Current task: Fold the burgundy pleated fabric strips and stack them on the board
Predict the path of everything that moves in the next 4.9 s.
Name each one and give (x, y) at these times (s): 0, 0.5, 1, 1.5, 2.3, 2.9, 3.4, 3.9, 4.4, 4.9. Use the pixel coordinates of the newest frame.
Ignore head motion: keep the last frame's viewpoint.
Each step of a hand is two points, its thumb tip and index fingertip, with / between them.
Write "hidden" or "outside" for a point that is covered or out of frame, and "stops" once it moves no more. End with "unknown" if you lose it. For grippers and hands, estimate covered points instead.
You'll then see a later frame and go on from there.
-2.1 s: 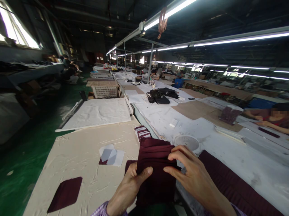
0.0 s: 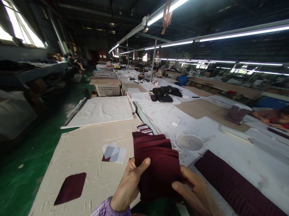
stack of burgundy fabric pieces: (158, 166) (163, 176) (162, 174) (161, 172) (161, 170) (156, 165) stops
left hand: (151, 158)/(154, 152) (157, 167)/(160, 161) (147, 155)/(152, 154) (144, 151)/(152, 150) (152, 170)/(152, 152) (152, 159)/(152, 149) (152, 159)/(153, 151) (154, 161)/(154, 152) (146, 147)/(148, 148) (144, 146)/(145, 147)
right hand: (171, 177)/(166, 171) (168, 169)/(165, 168) (170, 170)/(164, 165) (169, 171)/(165, 170) (165, 163)/(160, 160) (173, 158)/(174, 150) (168, 166)/(168, 158) (165, 167)/(168, 172) (165, 164)/(164, 164) (167, 163)/(166, 169)

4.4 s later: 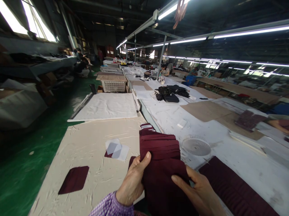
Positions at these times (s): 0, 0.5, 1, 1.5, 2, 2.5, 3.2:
stack of burgundy fabric pieces: (164, 171) (163, 173) (162, 171) (161, 171) (162, 177) (162, 180) (163, 183)
left hand: (152, 152)/(155, 152) (150, 150)/(151, 151) (143, 150)/(152, 148) (159, 173)/(158, 158) (159, 175)/(159, 161) (159, 176)/(159, 163) (160, 178)/(161, 164)
right hand: (173, 172)/(171, 172) (175, 172)/(174, 178) (172, 165)/(166, 158) (172, 166)/(167, 157) (174, 171)/(173, 160) (173, 169)/(172, 168) (177, 174)/(178, 156)

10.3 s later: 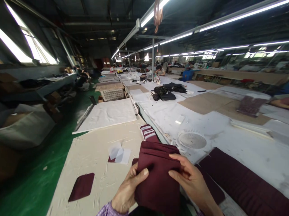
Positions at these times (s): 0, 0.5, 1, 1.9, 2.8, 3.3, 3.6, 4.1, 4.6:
stack of burgundy fabric pieces: (158, 177) (147, 169) (144, 167) (139, 168) (139, 168) (135, 174) (132, 176) (133, 173) (129, 177)
left hand: (150, 167)/(152, 160) (137, 159)/(143, 156) (126, 152)/(138, 148) (125, 149)/(137, 147) (127, 163)/(132, 155) (129, 168)/(133, 161) (126, 167)/(132, 165) (125, 167)/(129, 157) (124, 166)/(128, 163)
right hand: (170, 169)/(169, 157) (159, 168)/(155, 159) unknown

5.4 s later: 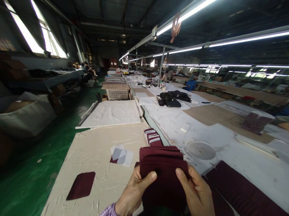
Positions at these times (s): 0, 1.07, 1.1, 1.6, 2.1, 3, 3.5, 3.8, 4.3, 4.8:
stack of burgundy fabric pieces: (163, 179) (161, 177) (161, 177) (157, 175) (159, 171) (158, 172) (157, 173) (154, 172) (150, 177) (148, 184)
left hand: (157, 172)/(159, 167) (156, 170)/(158, 160) (155, 169)/(157, 159) (153, 168)/(157, 159) (141, 154)/(149, 150) (138, 151)/(148, 148) (150, 167)/(153, 162) (149, 167)/(151, 164) (146, 169)/(147, 168) (145, 172)/(145, 164)
right hand: (176, 167)/(175, 159) (173, 170)/(170, 166) (173, 170)/(170, 166) (172, 169)/(172, 159) (168, 165)/(166, 165) (167, 164)/(163, 156) (167, 169)/(165, 166) (173, 169)/(167, 164) (167, 180)/(162, 178) (165, 190)/(153, 190)

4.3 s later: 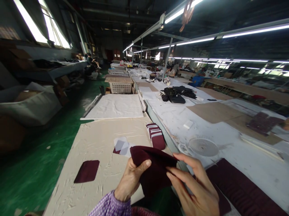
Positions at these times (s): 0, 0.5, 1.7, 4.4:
stack of burgundy fabric pieces: (154, 169) (153, 175) (159, 175) (156, 164)
left hand: (150, 160)/(151, 160) (150, 164)/(150, 155) (153, 165)/(153, 158) (139, 143)/(150, 143)
right hand: (172, 172)/(167, 170) (169, 181)/(158, 181) (168, 180)/(166, 166) (166, 165)/(163, 156)

